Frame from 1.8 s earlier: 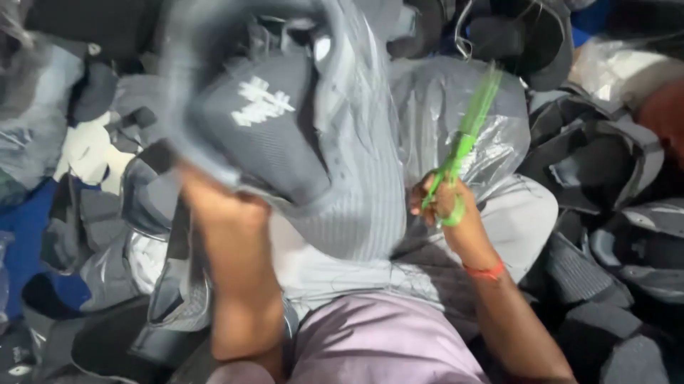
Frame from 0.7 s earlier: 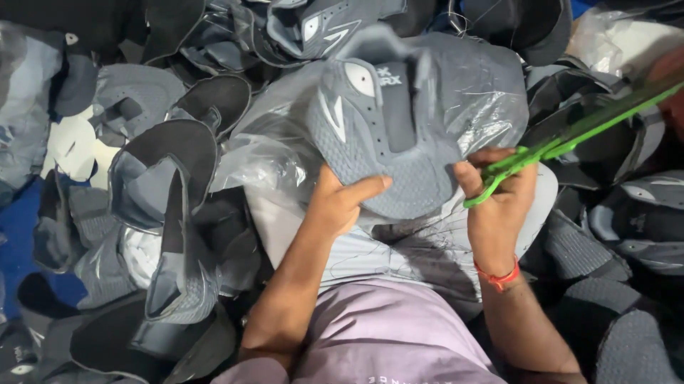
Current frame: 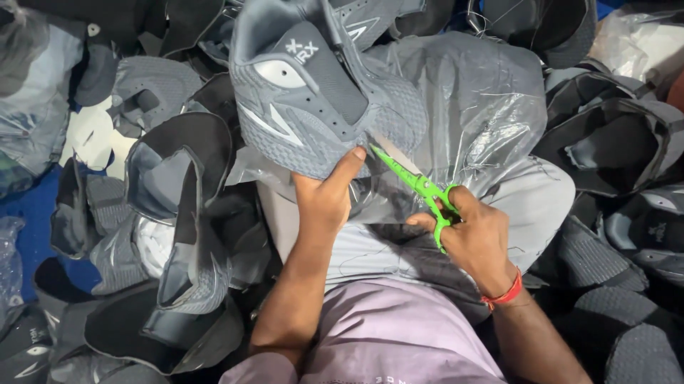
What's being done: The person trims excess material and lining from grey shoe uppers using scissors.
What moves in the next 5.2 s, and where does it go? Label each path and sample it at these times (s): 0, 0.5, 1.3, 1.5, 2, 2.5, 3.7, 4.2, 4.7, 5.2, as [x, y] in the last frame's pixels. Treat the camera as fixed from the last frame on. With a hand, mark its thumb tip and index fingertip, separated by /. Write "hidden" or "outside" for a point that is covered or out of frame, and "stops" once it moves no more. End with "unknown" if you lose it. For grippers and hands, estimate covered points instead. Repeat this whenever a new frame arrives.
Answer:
green-handled scissors: [424, 187] [422, 185] [434, 181] [435, 178] [467, 162] [467, 215] [527, 162] [590, 161] [434, 220] [435, 205]
grey shoe upper: [321, 91] [342, 103] [325, 95] [331, 96] [332, 98] [406, 115] [413, 142] [393, 155] [358, 143] [359, 136]
left hand: [361, 154]/[349, 130] [373, 163]/[365, 144] [375, 163]/[369, 145] [380, 164]/[373, 145] [376, 162]/[369, 143] [391, 196]/[381, 142] [433, 182]/[404, 139] [404, 172]/[393, 143] [350, 158]/[328, 129] [362, 166]/[338, 135]
right hand: [409, 221]/[450, 210] [410, 219]/[451, 213] [416, 224]/[457, 219] [417, 220]/[459, 217] [435, 206]/[464, 212] [450, 196]/[453, 190] [432, 202]/[447, 209] [520, 164]/[530, 173] [429, 287]/[428, 248] [415, 248]/[440, 236]

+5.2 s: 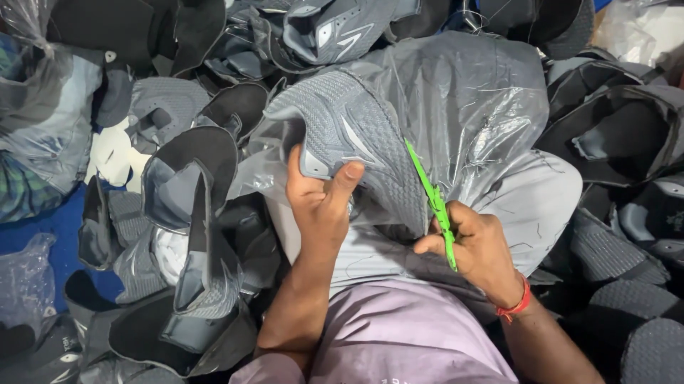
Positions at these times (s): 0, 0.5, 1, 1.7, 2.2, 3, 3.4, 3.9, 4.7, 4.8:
green-handled scissors: [436, 203] [440, 201] [510, 169] [575, 145] [435, 192] [417, 207] [417, 210] [512, 159] [557, 151] [557, 149]
grey shoe upper: [353, 139] [357, 141] [408, 180] [448, 135] [324, 103] [321, 104] [330, 103] [347, 100] [444, 151] [438, 151]
left hand: [357, 167]/[333, 138] [356, 166]/[335, 141] [328, 135]/[371, 160] [419, 204]/[417, 169] [359, 165]/[354, 156] [359, 168]/[364, 166] [367, 171]/[372, 165] [357, 166]/[351, 154] [369, 164]/[407, 180] [371, 159]/[410, 166]
right hand: [417, 247]/[443, 234] [420, 243]/[446, 233] [424, 219]/[426, 200] [479, 176]/[496, 170] [421, 232]/[462, 218] [411, 248]/[450, 238] [407, 251]/[446, 244] [465, 203]/[473, 207] [467, 188]/[484, 188] [470, 183]/[493, 190]

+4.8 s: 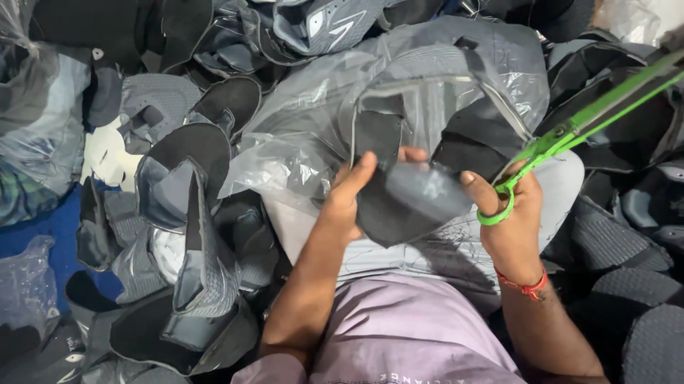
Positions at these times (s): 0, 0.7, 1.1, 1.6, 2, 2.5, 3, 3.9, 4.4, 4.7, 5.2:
green-handled scissors: [556, 139] [488, 116] [465, 106] [448, 154] [468, 159] [456, 196] [393, 218] [401, 185] [537, 135] [580, 135] [504, 181]
grey shoe upper: [326, 23] [326, 23] outside [449, 45] [351, 148] [279, 178] [267, 192] [312, 203] [383, 150] [443, 142] [341, 119]
grey shoe upper with black lining: hidden outside outside outside [429, 102] stops
left hand: [363, 155]/[404, 161] [536, 235]/[532, 210] [358, 0]/outside [452, 81]/[427, 80] [340, 168]/[320, 153] [275, 205]/[229, 196] [273, 224]/[228, 222] [301, 226]/[256, 206] [354, 176]/[324, 152] [347, 175]/[349, 173] [349, 175]/[336, 143]
right hand: [467, 177]/[490, 183] [467, 138]/[464, 149] [439, 134]/[441, 143] [439, 135]/[437, 142] [470, 147]/[450, 149] [444, 224]/[438, 237] [421, 240]/[405, 265] [440, 205]/[433, 196] [462, 206]/[463, 178] [479, 193]/[493, 187] [465, 203]/[482, 195]

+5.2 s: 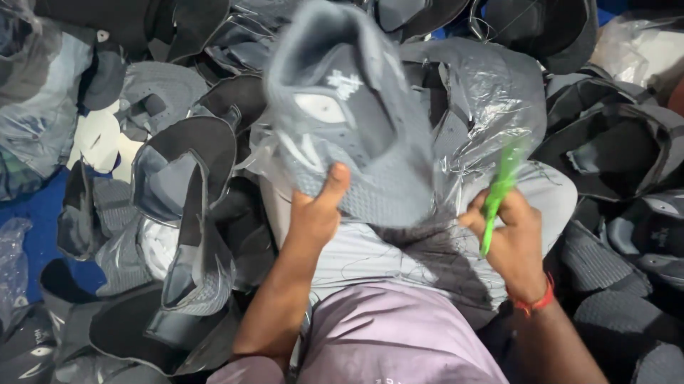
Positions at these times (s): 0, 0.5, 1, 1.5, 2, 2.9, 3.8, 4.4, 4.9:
green-handled scissors: [499, 192] [435, 194] [442, 194] [445, 192] [436, 201] [430, 204] [466, 188] [533, 165] [437, 201]
grey shoe upper: [347, 117] [324, 106] [344, 124] [345, 124] [333, 113] [335, 124] [342, 115] [434, 187] [346, 151]
left hand: [349, 174]/[339, 142] [349, 177]/[329, 148] [369, 197]/[354, 160] [372, 199]/[361, 163] [376, 189]/[364, 164] [387, 191]/[383, 173] [370, 189]/[366, 176] [385, 200]/[389, 181] [331, 163]/[339, 164]
right hand: [460, 211]/[476, 205] [423, 236]/[464, 227] [431, 225]/[472, 226] [436, 222]/[470, 222] [423, 232]/[471, 227] [415, 238]/[458, 232] [440, 235]/[467, 229] [464, 217]/[466, 195] [426, 231]/[472, 221]

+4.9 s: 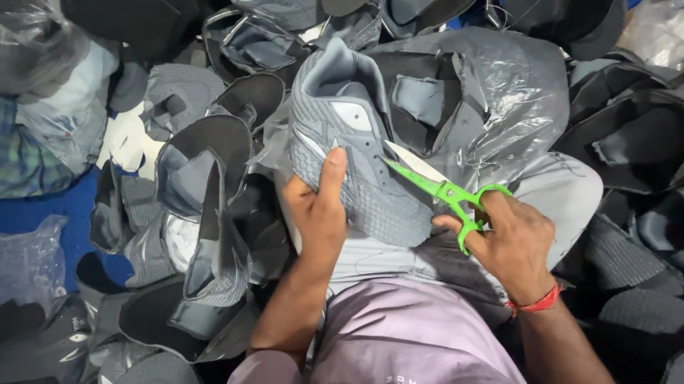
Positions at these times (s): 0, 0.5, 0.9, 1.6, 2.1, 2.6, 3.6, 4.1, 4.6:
green-handled scissors: [449, 193] [448, 192] [521, 172] [612, 148] [646, 155] [628, 153] [454, 192] [455, 188] [457, 193]
grey shoe upper: [353, 144] [360, 148] [411, 168] [485, 164] [509, 151] [499, 157] [351, 101] [354, 100] [339, 99]
left hand: [337, 156]/[345, 157] [353, 162]/[361, 160] [354, 167]/[358, 154] [334, 140]/[338, 127] [373, 160]/[382, 131] [402, 182]/[399, 146] [361, 177]/[351, 146] [369, 179]/[364, 156] [361, 162]/[355, 148]
right hand: [437, 224]/[485, 213] [438, 220]/[481, 225] [468, 223]/[482, 211] [519, 192]/[518, 146] [538, 189]/[547, 139] [528, 187]/[547, 129] [441, 229]/[482, 221] [443, 214]/[480, 215] [443, 220]/[486, 219]

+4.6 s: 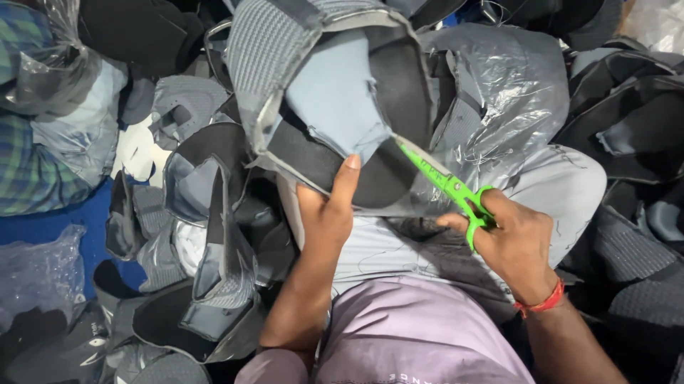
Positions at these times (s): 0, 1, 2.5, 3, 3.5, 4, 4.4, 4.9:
green-handled scissors: [455, 190] [450, 188] [522, 146] [461, 170] [500, 151] [531, 147] [566, 147] [500, 153]
grey shoe upper: [331, 101] [330, 101] [351, 124] [340, 125] [366, 140] [416, 170] [415, 162] [417, 115]
left hand: [355, 162]/[349, 149] [361, 170]/[361, 171] [346, 195]/[353, 180] [338, 192]/[339, 176] [354, 193]/[343, 162] [358, 187]/[395, 189] [359, 177]/[394, 195] [419, 161]/[409, 144]
right hand: [442, 218]/[485, 214] [434, 229]/[463, 225] [493, 165]/[521, 166] [436, 215]/[476, 198] [463, 195]/[473, 202] [462, 191]/[467, 175] [481, 179]/[499, 170] [463, 179]/[469, 178]

